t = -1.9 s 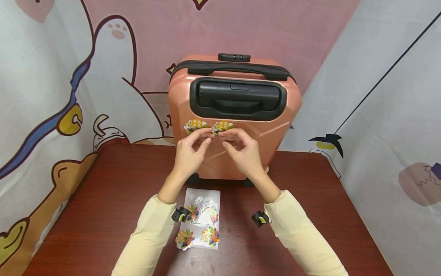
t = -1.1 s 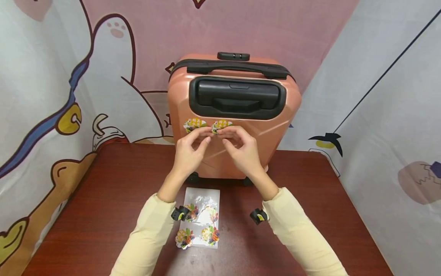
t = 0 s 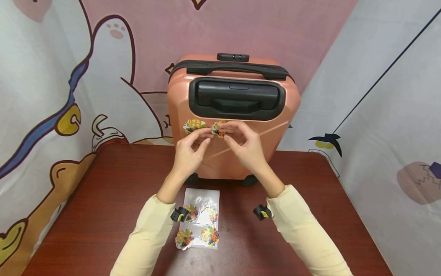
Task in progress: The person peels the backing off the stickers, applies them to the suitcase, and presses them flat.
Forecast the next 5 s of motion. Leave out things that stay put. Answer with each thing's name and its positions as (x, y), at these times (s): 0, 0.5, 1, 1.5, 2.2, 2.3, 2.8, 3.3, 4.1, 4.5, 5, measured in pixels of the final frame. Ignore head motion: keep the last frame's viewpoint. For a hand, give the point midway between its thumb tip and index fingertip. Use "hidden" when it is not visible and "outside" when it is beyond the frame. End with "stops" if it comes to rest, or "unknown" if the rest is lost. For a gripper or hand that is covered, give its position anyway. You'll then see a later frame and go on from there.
left hand: (216, 135) (216, 135) (216, 135) (216, 135) (215, 136) (215, 136) (215, 140) (208, 146) (198, 169) (192, 181) (186, 198)
right hand: (227, 132) (233, 130) (235, 135) (239, 135) (243, 130) (243, 128) (239, 140) (238, 150) (232, 178) (229, 192) (227, 203)

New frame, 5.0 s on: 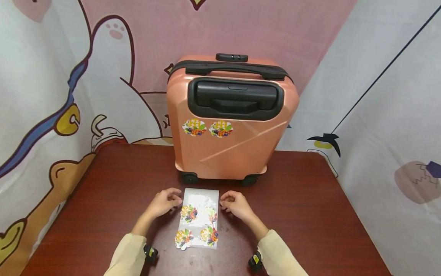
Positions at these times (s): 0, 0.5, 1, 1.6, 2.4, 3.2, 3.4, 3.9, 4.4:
colorful fruit sticker: (189, 213) (189, 213) (189, 213) (189, 210) (191, 204) (193, 203) stops
right hand: (226, 202) (225, 205) (224, 206) (224, 205) (226, 197) (226, 194) stops

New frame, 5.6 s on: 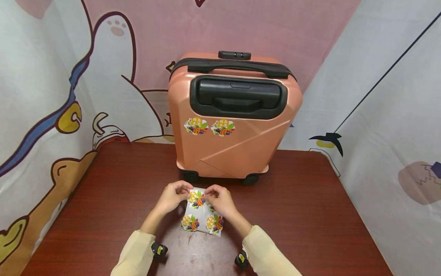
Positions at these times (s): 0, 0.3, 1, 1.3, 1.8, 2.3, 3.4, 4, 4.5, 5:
colorful fruit sticker: (197, 199) (197, 199) (196, 200) (196, 200) (195, 201) (195, 202) (208, 196) (210, 195) stops
right hand: (209, 196) (208, 197) (208, 198) (208, 199) (207, 201) (207, 202) (220, 197) stops

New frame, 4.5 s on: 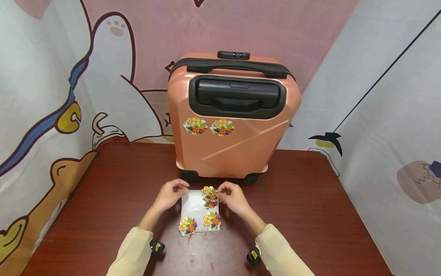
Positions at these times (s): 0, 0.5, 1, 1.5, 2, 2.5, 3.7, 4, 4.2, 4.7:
colorful fruit sticker: (209, 193) (209, 192) (208, 191) (208, 190) (207, 184) (205, 173) (198, 151) (196, 148) stops
left hand: (192, 190) (204, 193) (204, 193) (204, 192) (204, 186) (201, 174) (196, 150) (195, 148) (194, 146) (194, 144)
right hand: (222, 195) (221, 194) (220, 193) (219, 192) (220, 187) (218, 177) (208, 155) (207, 152) (206, 150) (206, 148)

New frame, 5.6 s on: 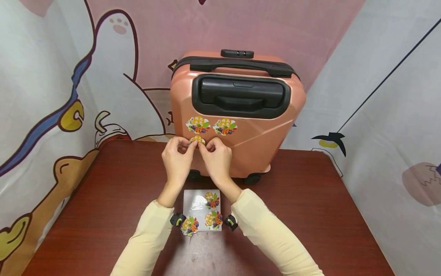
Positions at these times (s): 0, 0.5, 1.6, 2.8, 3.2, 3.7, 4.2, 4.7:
right hand: (208, 147) (208, 146) (209, 146) (218, 149) (213, 154) (203, 153) (201, 148) (200, 149)

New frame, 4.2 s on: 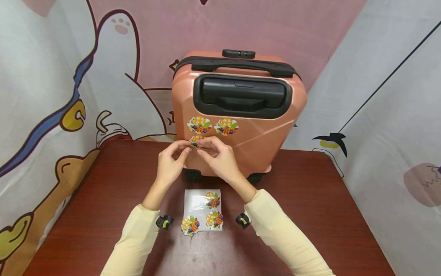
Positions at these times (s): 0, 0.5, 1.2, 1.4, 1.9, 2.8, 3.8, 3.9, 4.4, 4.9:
right hand: (202, 148) (201, 148) (203, 151) (204, 145) (206, 151) (211, 143) (215, 148) stops

